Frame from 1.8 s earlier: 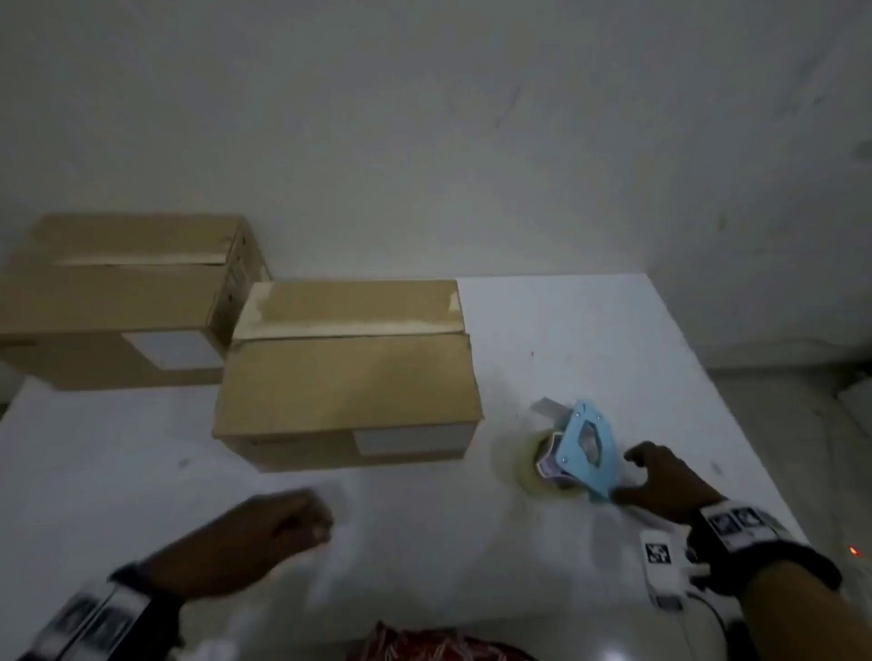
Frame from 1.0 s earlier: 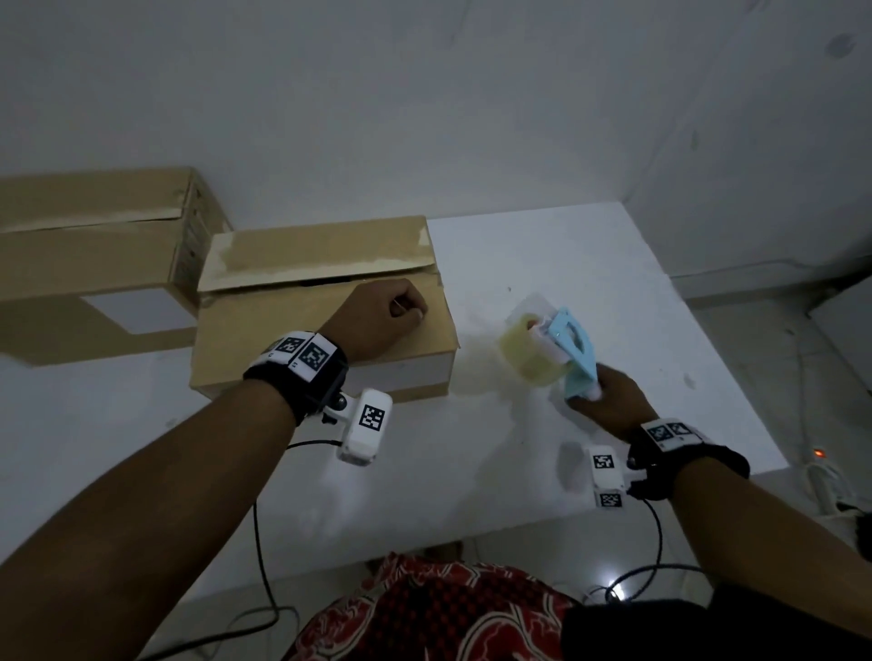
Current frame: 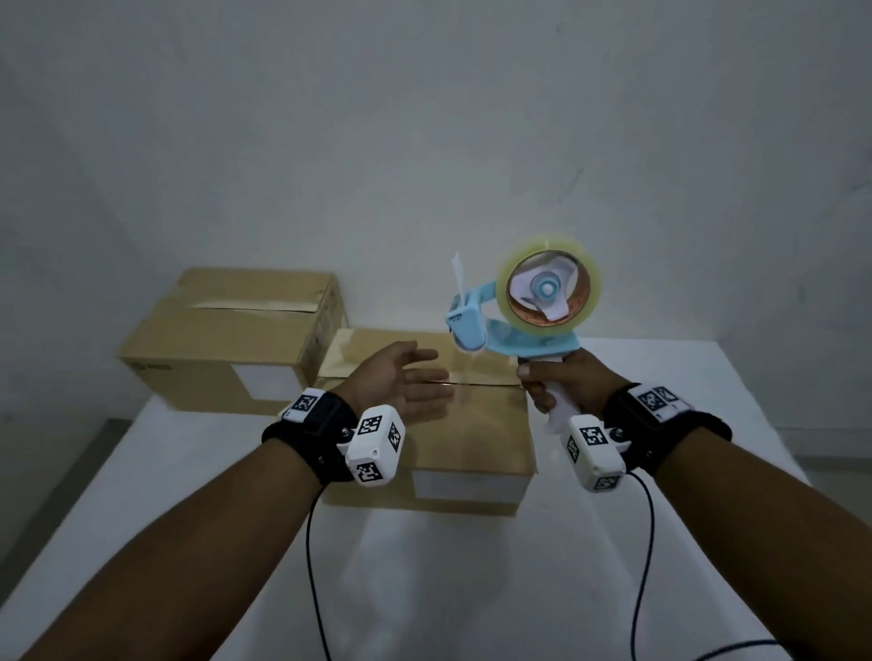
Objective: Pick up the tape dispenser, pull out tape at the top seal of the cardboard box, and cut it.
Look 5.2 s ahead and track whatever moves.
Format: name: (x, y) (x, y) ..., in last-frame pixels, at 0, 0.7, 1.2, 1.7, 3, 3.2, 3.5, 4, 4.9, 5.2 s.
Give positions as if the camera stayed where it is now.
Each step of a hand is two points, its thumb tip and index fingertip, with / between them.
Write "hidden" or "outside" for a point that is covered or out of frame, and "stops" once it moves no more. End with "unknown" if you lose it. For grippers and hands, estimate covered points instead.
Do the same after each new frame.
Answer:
blue tape dispenser with clear tape roll: (534, 308) (475, 311) (376, 320) (356, 332) (346, 349) (347, 349) (357, 344) (413, 351) (493, 352) (523, 353)
left hand: (420, 345)/(440, 360) (388, 360)/(391, 359) (317, 356)/(315, 350) (305, 371)/(298, 360) (309, 410)/(323, 382) (341, 427)/(336, 390) (346, 425)/(337, 380) (353, 427)/(334, 366) (375, 441)/(358, 369) (372, 439)/(355, 368)
right hand: (518, 371)/(528, 375) (466, 371)/(485, 372) (398, 364)/(411, 359) (382, 372)/(403, 373) (382, 381)/(391, 377) (383, 381)/(397, 376) (394, 377)/(410, 376) (442, 388)/(452, 382) (530, 393)/(541, 390) (562, 392)/(569, 386)

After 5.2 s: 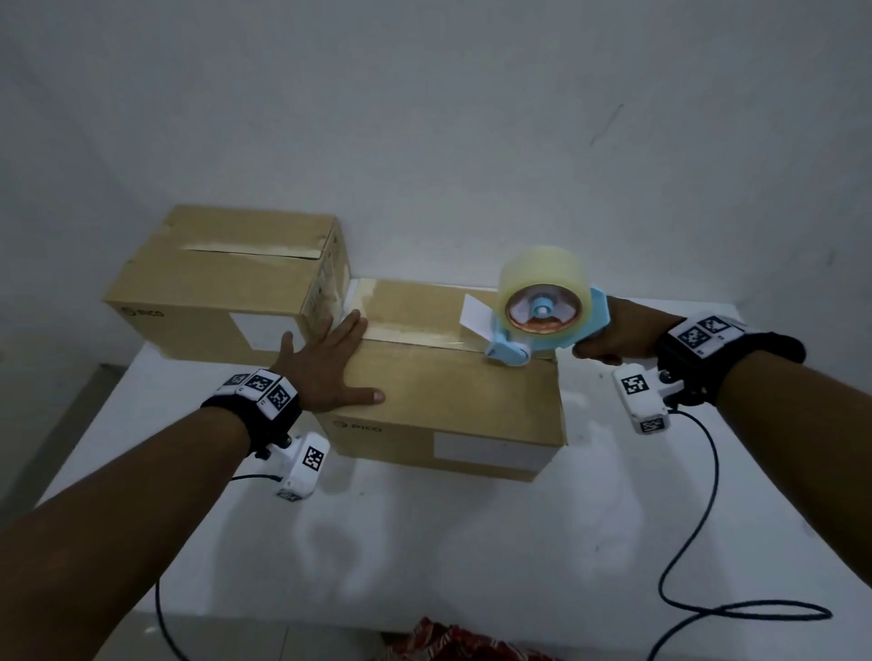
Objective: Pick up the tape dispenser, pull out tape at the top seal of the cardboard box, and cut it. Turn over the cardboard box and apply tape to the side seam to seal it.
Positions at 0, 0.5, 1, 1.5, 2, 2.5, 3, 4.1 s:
blue tape dispenser with clear tape roll: (544, 311) (584, 322) (579, 328) (622, 341) (641, 359) (625, 361) (678, 385) (618, 290)
left hand: (384, 396)/(364, 321) (430, 406)/(402, 317) (418, 408)/(401, 319) (417, 411)/(401, 321) (442, 404)/(417, 312) (496, 425)/(480, 330) (497, 394)/(479, 329) (451, 354)/(444, 289)
right hand: (584, 353)/(592, 347) (624, 363)/(637, 360) (610, 370)/(623, 369) (635, 381)/(644, 377) (655, 404)/(665, 402) (643, 405)/(644, 384) (676, 439)/(690, 439) (567, 334)/(575, 341)

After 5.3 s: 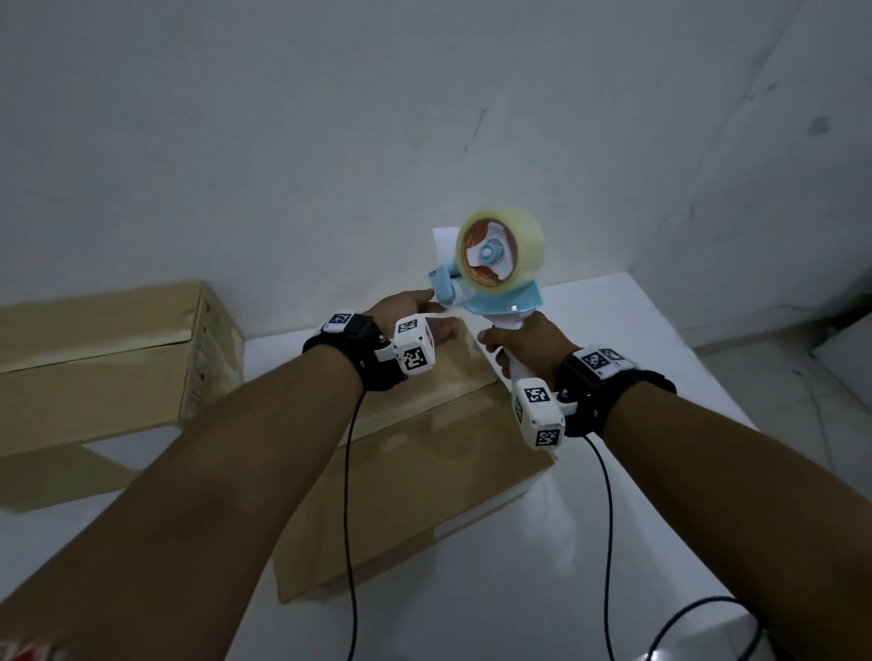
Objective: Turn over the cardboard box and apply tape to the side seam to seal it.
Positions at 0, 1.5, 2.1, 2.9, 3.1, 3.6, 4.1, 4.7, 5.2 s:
blue tape dispenser with clear tape roll: (493, 268) (497, 294) (491, 293) (478, 308) (471, 303) (467, 291) (511, 333) (558, 396) (579, 416)
left hand: (448, 300)/(447, 307) (435, 320)/(432, 328) (436, 363)/(441, 338) (438, 378)/(429, 317) (442, 444)/(421, 339) (459, 424)/(427, 320) (458, 425)/(428, 324) (459, 428)/(436, 323) (455, 425)/(440, 325)
right hand: (481, 337)/(494, 343) (496, 367)/(504, 375) (493, 367)/(501, 374) (492, 387)/(500, 399) (484, 380)/(492, 388) (484, 360)/(493, 372) (524, 415)/(530, 422) (568, 479)/(582, 487) (584, 496)/(600, 509)

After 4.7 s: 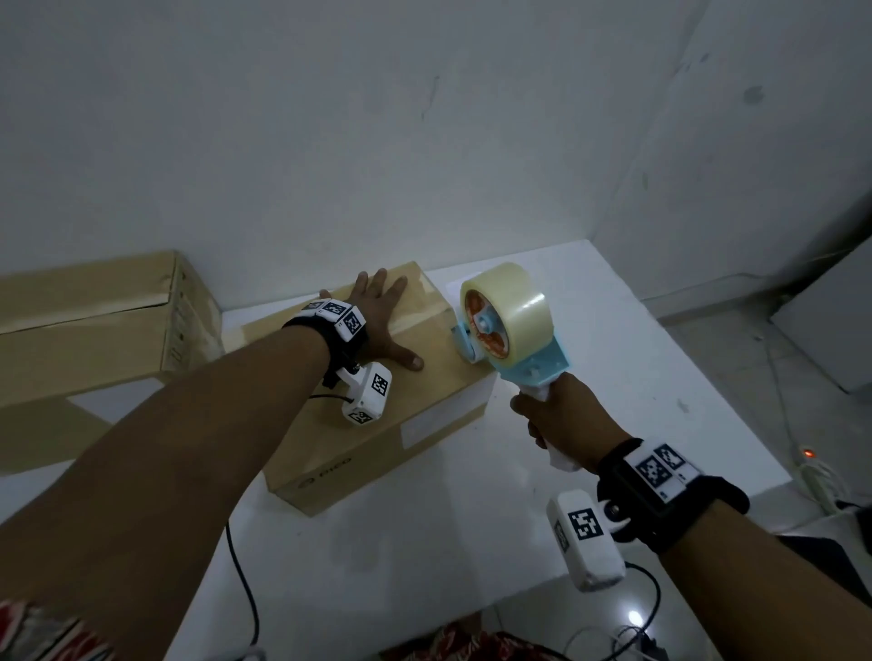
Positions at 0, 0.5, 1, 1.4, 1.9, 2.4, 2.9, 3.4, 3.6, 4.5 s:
blue tape dispenser with clear tape roll: (508, 330) (528, 348) (544, 376) (555, 412) (597, 383) (539, 315) (547, 324) (541, 314) (544, 312) (502, 257)
brown cardboard box: (371, 386) (371, 386) (371, 386) (371, 386) (371, 386) (371, 386) (371, 386) (371, 386) (371, 386) (390, 362)
left hand: (423, 367)/(402, 279) (420, 367)/(406, 282) (422, 370)/(410, 285) (422, 372)/(415, 285) (433, 358)/(418, 285) (439, 333)/(423, 283) (441, 294)/(428, 290) (437, 292)/(426, 291) (415, 311)/(396, 254) (361, 360)/(317, 299)
right hand: (519, 402)/(530, 407) (535, 418)/(547, 425) (545, 441)/(564, 451) (553, 462)/(571, 470) (564, 436)/(583, 451) (487, 348)/(486, 371) (482, 338)/(487, 366) (495, 351)/(495, 364) (475, 333)/(485, 359) (447, 297)/(485, 308)

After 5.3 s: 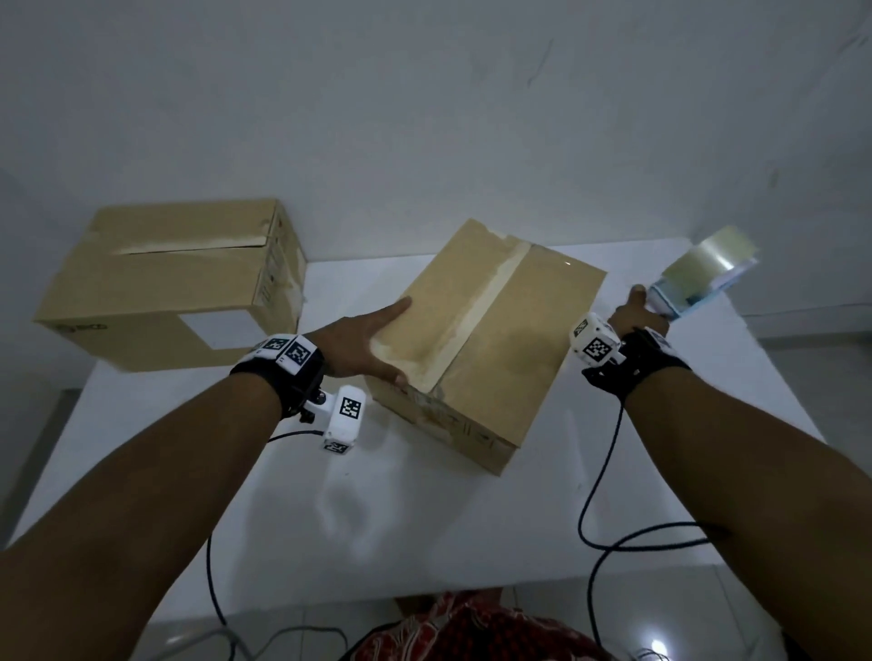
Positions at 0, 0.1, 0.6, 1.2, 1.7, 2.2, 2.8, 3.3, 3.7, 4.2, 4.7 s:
blue tape dispenser with clear tape roll: (703, 274) (705, 268) (601, 247) (534, 269) (514, 280) (505, 301) (491, 306) (480, 304) (473, 305) (470, 302) (478, 299)
brown cardboard box: (484, 343) (485, 344) (495, 314) (490, 308) stops
left hand: (406, 382)/(408, 297) (409, 380)/(409, 296) (455, 356)/(418, 285) (458, 312)/(474, 364) (435, 323)/(440, 344) (420, 339)/(428, 348) (405, 321)/(400, 349) (401, 323)/(391, 358) (401, 327)/(389, 359) (399, 332)/(408, 321) (421, 326)/(426, 322)
right hand: (642, 283)/(640, 311) (638, 286)/(627, 305) (567, 301)/(576, 315) (523, 348)/(534, 345) (515, 360)/(520, 362) (509, 381)/(511, 376) (519, 359)/(531, 360) (519, 354)/(515, 342) (517, 353)/(517, 344) (515, 352)/(511, 338) (525, 350)/(527, 342)

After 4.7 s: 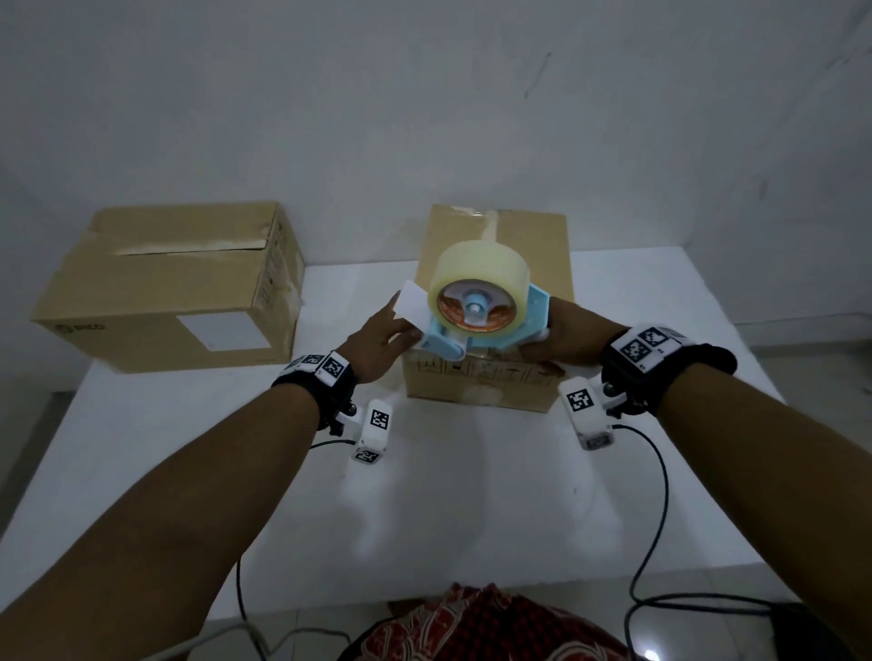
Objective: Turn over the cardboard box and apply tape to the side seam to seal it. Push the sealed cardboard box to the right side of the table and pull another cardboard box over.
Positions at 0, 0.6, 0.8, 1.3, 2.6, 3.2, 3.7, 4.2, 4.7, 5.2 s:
blue tape dispenser with clear tape roll: (477, 303) (560, 321) (558, 328) (537, 310) (651, 337) (636, 362) (635, 318) (617, 342) (605, 355) (618, 350)
brown cardboard box: (492, 307) (490, 306) (491, 305) (477, 297) stops
left hand: (420, 329)/(425, 325) (417, 328)/(434, 312) (424, 325)/(439, 310) (428, 312)/(431, 284) (426, 314)/(427, 284) (428, 314)/(431, 283) (432, 312)/(436, 284) (436, 343)/(428, 290) (433, 342)/(425, 291) (461, 349)/(471, 327)
right hand: (523, 353)/(525, 345) (583, 371)/(583, 366) (577, 373)/(578, 364) (549, 363)/(558, 356) (648, 388)/(667, 387) (657, 397)/(665, 378) (606, 375)/(615, 378) (616, 398)/(634, 392) (602, 410)/(601, 407) (487, 348)/(493, 318)

